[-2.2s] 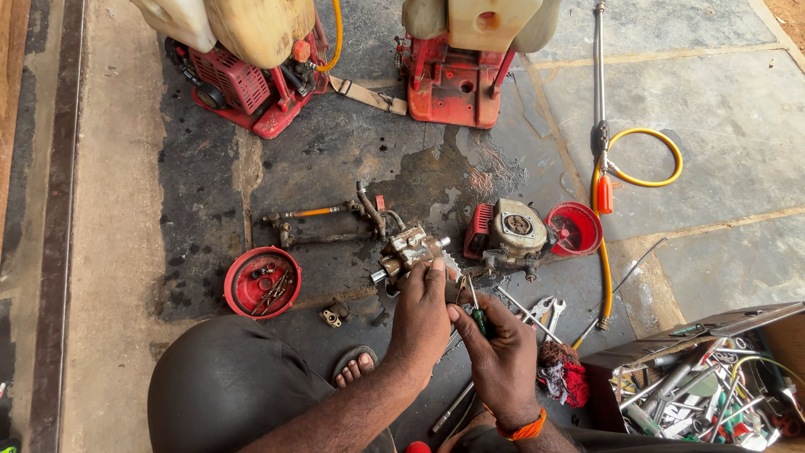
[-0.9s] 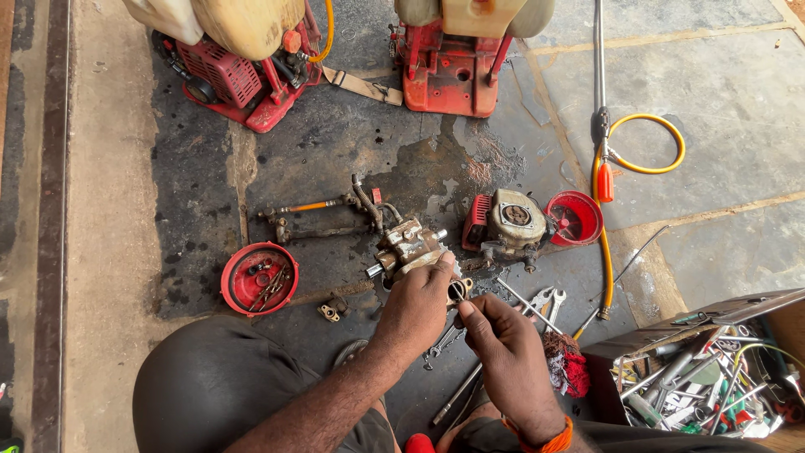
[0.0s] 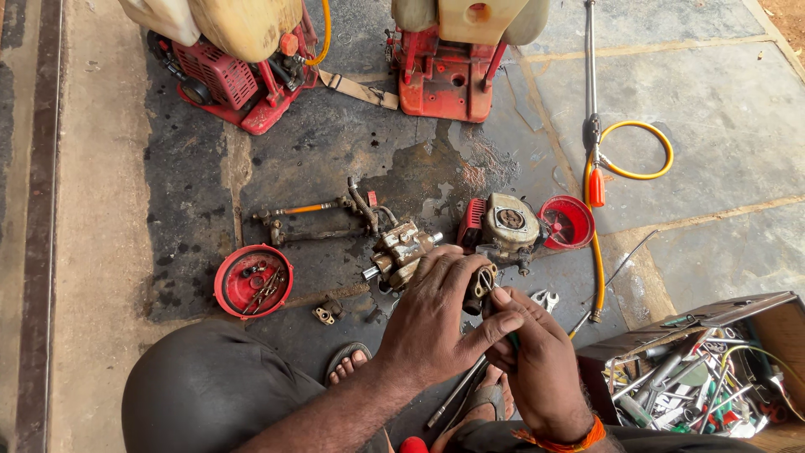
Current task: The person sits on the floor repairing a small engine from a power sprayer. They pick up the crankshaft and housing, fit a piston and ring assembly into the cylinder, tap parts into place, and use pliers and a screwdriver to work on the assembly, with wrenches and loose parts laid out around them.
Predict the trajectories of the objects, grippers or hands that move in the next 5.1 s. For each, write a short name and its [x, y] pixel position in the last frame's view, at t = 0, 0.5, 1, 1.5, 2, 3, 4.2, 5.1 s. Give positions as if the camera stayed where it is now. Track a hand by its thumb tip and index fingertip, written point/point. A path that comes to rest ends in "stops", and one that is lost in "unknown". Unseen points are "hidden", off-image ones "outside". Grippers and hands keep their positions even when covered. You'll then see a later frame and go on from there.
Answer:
dark flanged pump cylinder housing: [479, 284] [454, 307] [456, 302] [455, 305] [453, 307] [454, 297] [432, 283] [439, 304]
green-handled screwdriver: [506, 325] [490, 318] [475, 312] [469, 313] [463, 312] [485, 319] hidden [534, 286]
left hand: [514, 322]/[482, 259] [472, 279]/[463, 299] [459, 252]/[458, 296] [469, 261]/[466, 304] [468, 259]/[464, 306] [468, 254]/[450, 298] [420, 234]/[438, 276] [435, 251]/[445, 297]
right hand: [506, 299]/[495, 318] [487, 313]/[469, 332] [482, 316]/[482, 342] [472, 321]/[482, 341] [465, 321]/[469, 336] [451, 325]/[457, 314] [461, 299]/[457, 299] [517, 269]/[507, 275]

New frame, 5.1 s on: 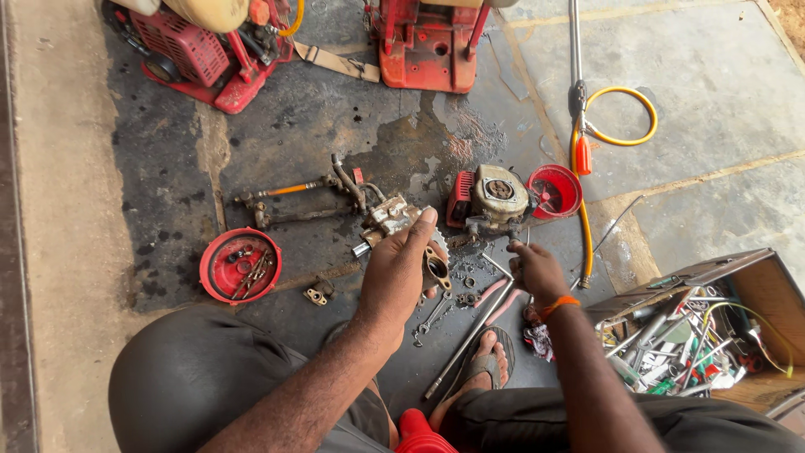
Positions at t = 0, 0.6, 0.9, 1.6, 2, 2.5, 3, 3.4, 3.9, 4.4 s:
dark flanged pump cylinder housing: [435, 268] [445, 290] [446, 283] [444, 277] [452, 276] [446, 272] [429, 265] [417, 256] [399, 256] [415, 261]
green-handled screwdriver: [527, 249] [461, 292] [457, 287] [460, 285] hidden hidden hidden hidden [505, 170] [578, 214]
stack of black seal rings: hidden hidden hidden [443, 277] [457, 289] [452, 281] [472, 270] [460, 261] [503, 147] [509, 149]
left hand: [428, 215]/[440, 261] [457, 225]/[441, 272] [457, 222]/[441, 268] [451, 218]/[443, 262] [478, 234]/[450, 275] [444, 208]/[446, 260] [420, 200]/[433, 252] [389, 188]/[414, 240] [368, 190]/[399, 246] [418, 240]/[425, 243]
right hand: [509, 233]/[499, 241] [462, 299]/[450, 321] [454, 297]/[450, 317] [452, 293]/[453, 307] [463, 300]/[465, 308] [458, 298]/[451, 313] [475, 284]/[451, 278] [459, 274]/[438, 267] [496, 137]/[483, 144] [569, 185]/[552, 190]

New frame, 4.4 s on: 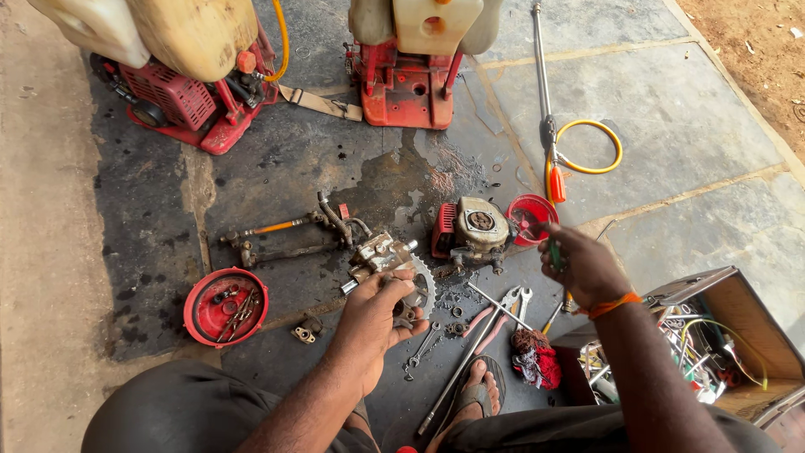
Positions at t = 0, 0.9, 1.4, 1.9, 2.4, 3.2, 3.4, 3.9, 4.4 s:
dark flanged pump cylinder housing: [405, 299] [429, 291] [421, 286] [421, 264] [440, 267] [422, 309] [434, 316] [425, 344] [420, 335]
green-handled screwdriver: [555, 249] [510, 386] hidden hidden hidden [466, 334] [463, 333] [451, 367] [446, 363]
left hand: [407, 279]/[414, 281] [419, 275]/[441, 265] [411, 266]/[419, 271] [433, 279]/[413, 231] [450, 281]/[438, 252] [407, 260]/[435, 288] [423, 264]/[446, 298] [390, 318]/[447, 332] [391, 283]/[435, 327]
right hand: [545, 220]/[529, 225] [476, 305]/[481, 299] [486, 373]/[496, 370] [479, 381]/[495, 390] [496, 378]/[503, 390] [451, 339]/[450, 315] [443, 343]/[450, 314] [440, 375]/[455, 347] [435, 369]/[452, 352]

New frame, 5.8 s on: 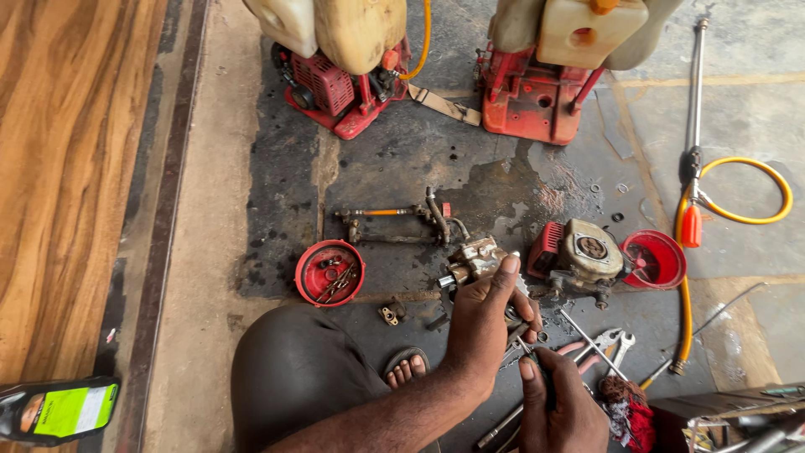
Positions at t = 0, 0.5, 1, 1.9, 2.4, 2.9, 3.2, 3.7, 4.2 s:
dark flanged pump cylinder housing: [514, 322] [506, 317] [512, 316] [557, 353] [499, 280] [446, 245] [419, 228] [380, 203] [565, 332]
green-handled screwdriver: [533, 357] [538, 345] [595, 325] [597, 331] [608, 322] [643, 292] [633, 304] [615, 303] [601, 338]
small round metal valve: hidden hidden [523, 290] [578, 348] [530, 270] hidden hidden hidden hidden
left hand: [507, 261]/[519, 313] [504, 287]/[529, 302] [508, 285]/[550, 284] [583, 363]/[583, 332] [546, 274]/[537, 263] [300, 246]/[298, 247] [301, 243]/[294, 248] [377, 172]/[405, 188] [564, 302]/[574, 314]
right hand: [524, 366]/[537, 350] [529, 353]/[535, 334] [593, 334]/[578, 338] [617, 343]/[588, 347] [627, 333]/[591, 334] [642, 279]/[616, 288] [631, 287]/[611, 296] [624, 309]/[598, 307] [602, 341]/[581, 325]

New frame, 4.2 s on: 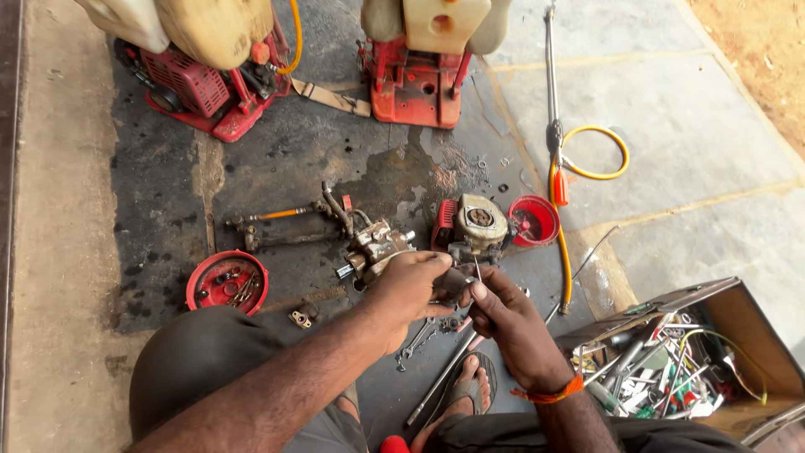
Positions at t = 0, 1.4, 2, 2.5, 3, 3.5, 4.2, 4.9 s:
dark flanged pump cylinder housing: [452, 286] [435, 269] [445, 285] [449, 299] [445, 271] [469, 295] [443, 313] [443, 321]
green-handled screwdriver: [481, 283] [486, 298] [486, 312] [486, 328] [501, 267] hidden hidden hidden
left hand: [446, 258]/[458, 268] [425, 245]/[448, 258] [441, 258]/[466, 279] [444, 267]/[464, 287] [442, 254]/[443, 251] [457, 254]/[437, 234] [123, 142]/[151, 127] [299, 268]/[288, 272]
right hand: [480, 285]/[465, 276] [473, 307]/[482, 286] [464, 310]/[473, 290] [472, 328]/[474, 308] [509, 267]/[492, 247] [479, 275]/[465, 282] [426, 296]/[447, 309] [461, 299]/[469, 309]

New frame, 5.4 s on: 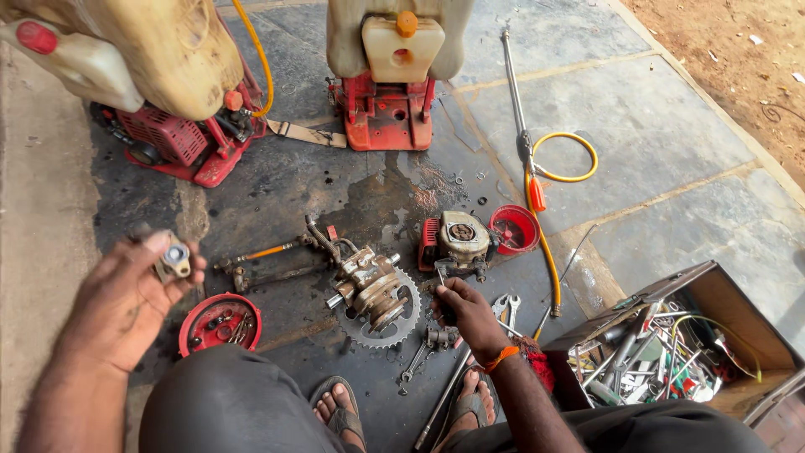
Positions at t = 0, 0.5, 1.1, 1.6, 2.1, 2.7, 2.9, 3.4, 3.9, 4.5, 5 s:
brass flanged housing with round cap: [171, 257] [398, 300] [385, 286] [385, 275] [398, 291] [406, 290] [407, 292] [406, 293] [392, 291] [356, 269] [282, 300]
L-shaped metal hex key: [441, 272] [434, 289] [432, 280] [410, 301] hidden hidden hidden hidden [442, 281] [434, 281] [365, 282]
left hand: [166, 247]/[175, 243] [389, 251]/[397, 290] [389, 256]/[390, 265] [411, 276]/[398, 258] [418, 288]/[408, 270] [429, 287]/[418, 267] [431, 288]/[421, 266] [430, 289]/[424, 279] [388, 265]/[407, 259] [363, 252]/[369, 242] [311, 296]/[311, 288]
right hand: [441, 287]/[437, 295] [420, 313]/[423, 283] [437, 303]/[431, 297] [412, 311]/[408, 319] [414, 312]/[390, 314] [425, 320]/[410, 328] [425, 316]/[410, 331] [423, 318]/[400, 329] [418, 312]/[420, 272] [412, 312]/[407, 301] [339, 319]/[344, 299]

